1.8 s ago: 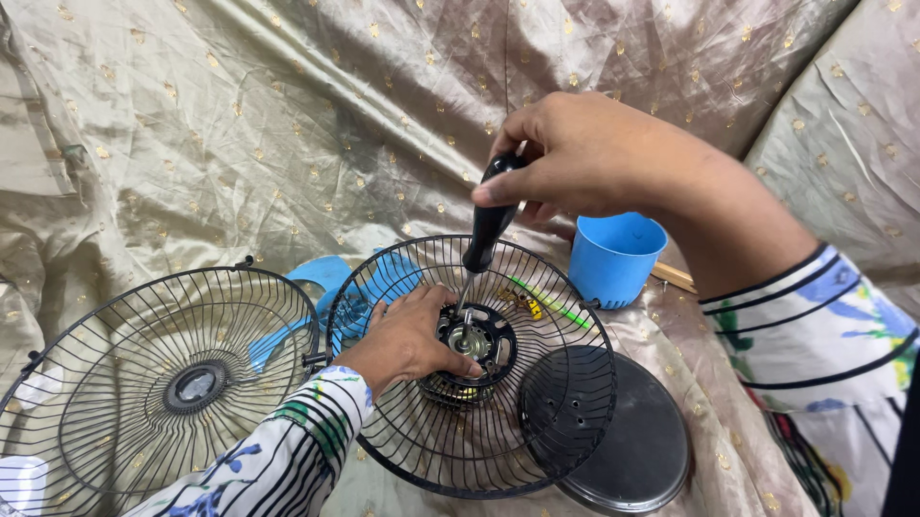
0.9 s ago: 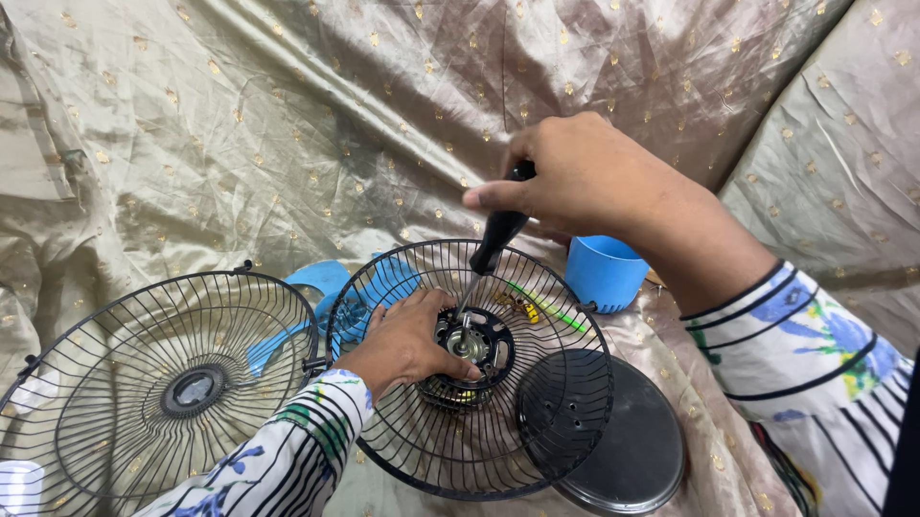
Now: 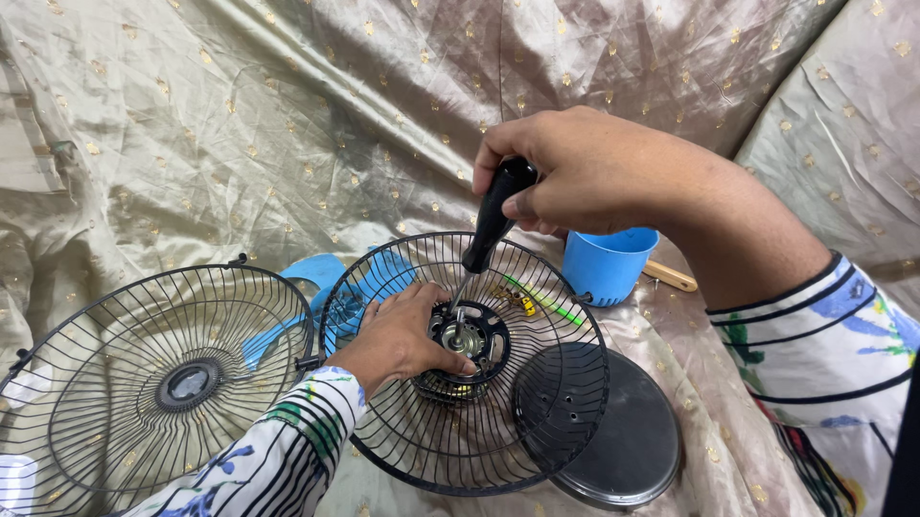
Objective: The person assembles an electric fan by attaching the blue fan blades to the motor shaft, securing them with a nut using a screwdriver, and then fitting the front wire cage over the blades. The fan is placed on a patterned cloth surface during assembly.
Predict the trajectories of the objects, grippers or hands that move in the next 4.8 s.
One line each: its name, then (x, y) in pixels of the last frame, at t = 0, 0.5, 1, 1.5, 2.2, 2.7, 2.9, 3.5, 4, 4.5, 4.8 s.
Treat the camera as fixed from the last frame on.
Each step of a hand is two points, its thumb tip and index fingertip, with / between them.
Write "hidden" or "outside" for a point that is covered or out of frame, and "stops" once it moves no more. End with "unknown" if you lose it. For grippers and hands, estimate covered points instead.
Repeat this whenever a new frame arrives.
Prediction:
black-handled screwdriver: (483, 244) (503, 252) (521, 238) (533, 241) (532, 249) (536, 239) (551, 212) (610, 302) (599, 336) hidden hidden
black wire rear fan guard: (463, 355) (459, 352) (460, 347) (459, 342) (456, 336) (454, 347) (452, 349) (453, 352) (453, 355) (459, 359) (460, 360)
left hand: (468, 376)/(442, 297) (468, 372)/(438, 299) (472, 322)/(457, 303) (349, 290)/(348, 306) (337, 284)/(347, 303) (335, 292)/(347, 310) (335, 289)/(346, 310) (336, 292)/(348, 316) (333, 292)/(347, 315) (345, 297)/(352, 314) (342, 301)/(349, 318)
right hand: (509, 212)/(492, 185) (507, 211)/(548, 214) (543, 189)/(569, 201) (554, 195)/(582, 208) (551, 201)/(576, 215) (565, 188)/(584, 202) (600, 187)/(610, 198) (655, 307)/(659, 307) (603, 270)/(609, 268) (459, 325)/(426, 318) (439, 327)/(431, 316)

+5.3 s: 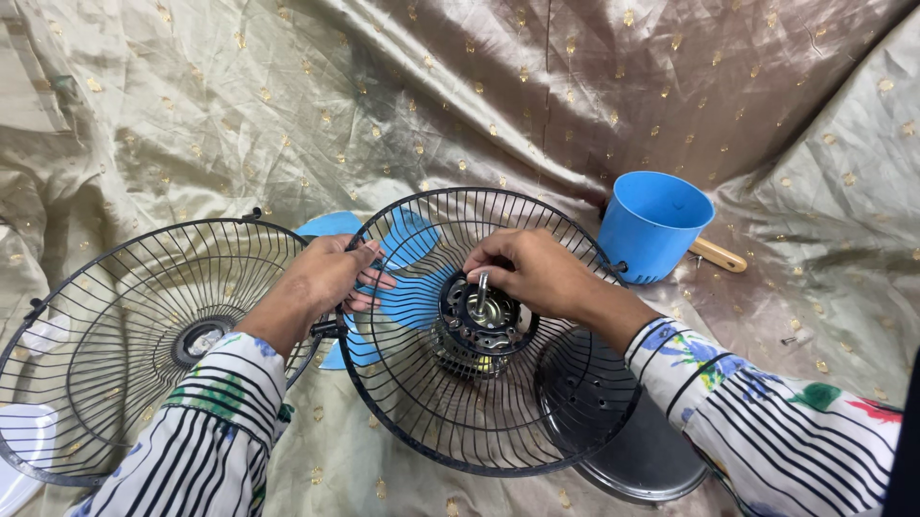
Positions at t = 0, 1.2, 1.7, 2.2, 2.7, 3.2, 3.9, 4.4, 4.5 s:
black wire rear fan guard: (489, 323) (491, 319) (492, 323) (491, 325) (488, 318) (499, 319) (553, 292) stops
left hand: (374, 243)/(383, 263) (377, 244)/(386, 264) (374, 252)/(385, 269) (373, 256)/(383, 273) (370, 255)/(377, 271) (391, 253)/(366, 253) (750, 310)/(743, 283) (794, 328)/(783, 301) (785, 330)/(773, 305)
right hand: (475, 279)/(470, 270) (487, 265)/(479, 261) (487, 273)/(475, 268) (489, 278)/(472, 270) (499, 292)/(475, 285) (529, 265)/(506, 246) (795, 316)/(795, 296) (799, 341)/(799, 330) (802, 336)/(799, 322)

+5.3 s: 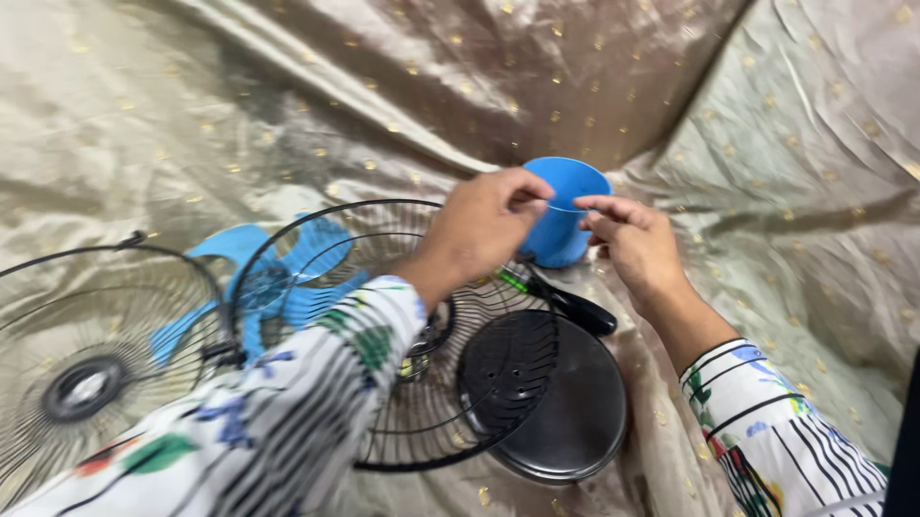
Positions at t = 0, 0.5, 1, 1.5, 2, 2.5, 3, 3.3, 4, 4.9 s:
black wire rear fan guard: (400, 330) (348, 343) (326, 339) (328, 344) (335, 344) (347, 332) (344, 333) (346, 332) (348, 337) (345, 342)
small metal screw: (582, 210) (384, 304) (350, 320) (361, 312) (375, 275) (436, 249) (440, 270) hidden hidden hidden
left hand: (541, 207)/(544, 193) (364, 342)/(347, 295) (333, 327)/(320, 307) (326, 337)/(308, 292) (329, 366)/(269, 274) (188, 312)/(190, 318) (194, 259)/(207, 266) (198, 281)/(212, 300) (186, 310)/(185, 304) (179, 330)/(140, 329)
right hand: (592, 221)/(580, 208) (408, 302)/(397, 295) (375, 319)/(369, 308) (383, 312)/(379, 304) (399, 273)/(398, 262) (451, 246)/(450, 241) (455, 267)/(458, 263) (449, 276)/(454, 272) (323, 327)/(325, 315) (340, 341)/(346, 322)

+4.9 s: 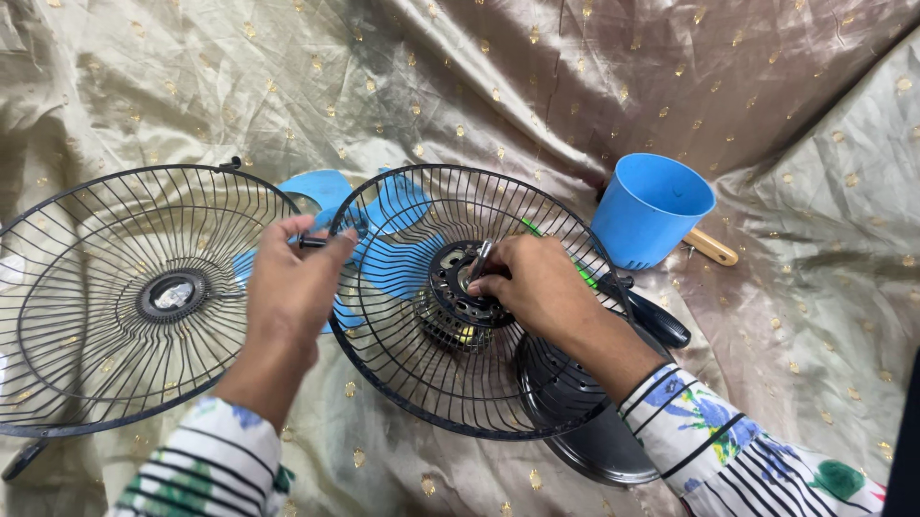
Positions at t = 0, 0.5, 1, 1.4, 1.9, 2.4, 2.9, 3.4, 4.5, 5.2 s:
small metal screw: hidden hidden hidden hidden hidden hidden hidden hidden (560, 236) (494, 248)
left hand: (351, 234)/(315, 224) (350, 229)/(339, 217) (350, 227)/(341, 216) (357, 206)/(357, 198) (358, 231)/(352, 227) (357, 210)/(356, 210) (360, 219)/(368, 233) (362, 204)/(366, 218) (352, 196)/(370, 213) (358, 196)/(375, 213)
right hand: (473, 290)/(480, 276) (477, 289)/(478, 275) (474, 287)/(481, 272) (473, 289)/(480, 277) (472, 283)/(481, 272) (479, 288)/(487, 275) (476, 282)/(491, 283) (479, 283)/(492, 278) (571, 239)/(568, 236) (505, 249)/(496, 239)

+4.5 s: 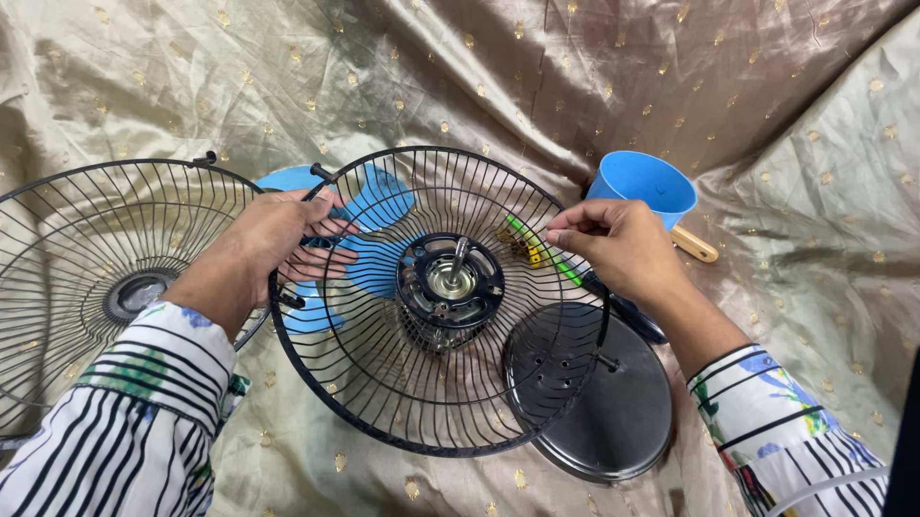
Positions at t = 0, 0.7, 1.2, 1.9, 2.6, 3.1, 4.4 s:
small metal screw: (545, 234) (476, 247) hidden hidden hidden (473, 242) (483, 241)
left hand: (326, 194)/(346, 211) (333, 193)/(352, 211) (333, 194)/(353, 210) (339, 181)/(355, 201) (334, 180)/(345, 191) (308, 204)/(331, 205) (311, 193)/(331, 198)
right hand: (555, 237)/(552, 234) (488, 249)/(478, 238) (471, 256)/(473, 243) (476, 253)/(473, 241) (474, 253)/(470, 241) (482, 244)/(477, 240) (495, 241)/(485, 241)

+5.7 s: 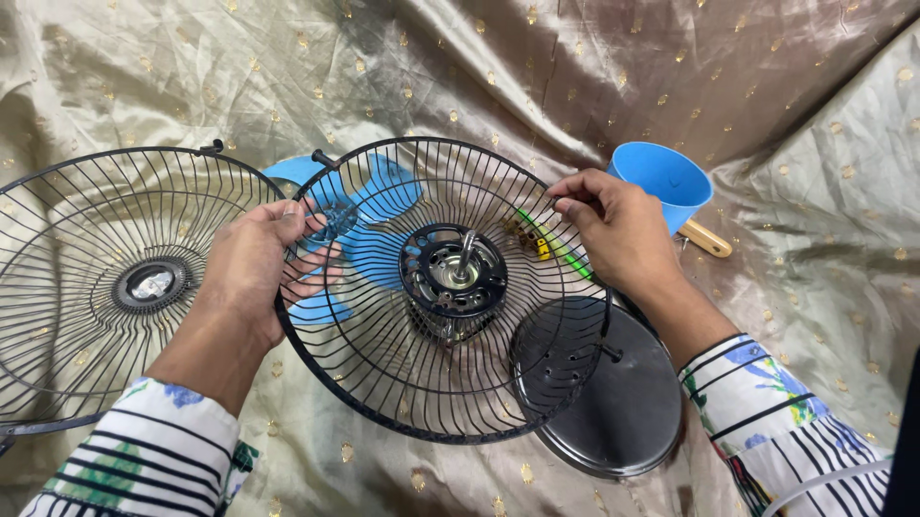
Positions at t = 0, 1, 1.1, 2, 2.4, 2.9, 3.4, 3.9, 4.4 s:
left hand: (292, 208)/(313, 208) (306, 202)/(328, 202) (306, 202)/(328, 201) (307, 205)/(330, 205) (313, 210)/(334, 207) (323, 224)/(335, 211) (325, 226)/(334, 215) (323, 224)/(335, 211) (318, 216)/(328, 203)
right hand: (562, 205)/(558, 195) (575, 229)/(572, 219) (575, 230)/(571, 222) (577, 231)/(570, 224) (570, 233)/(564, 224) (574, 235)/(565, 226) (574, 230)/(568, 221) (571, 232)/(564, 223) (570, 239)/(564, 228)

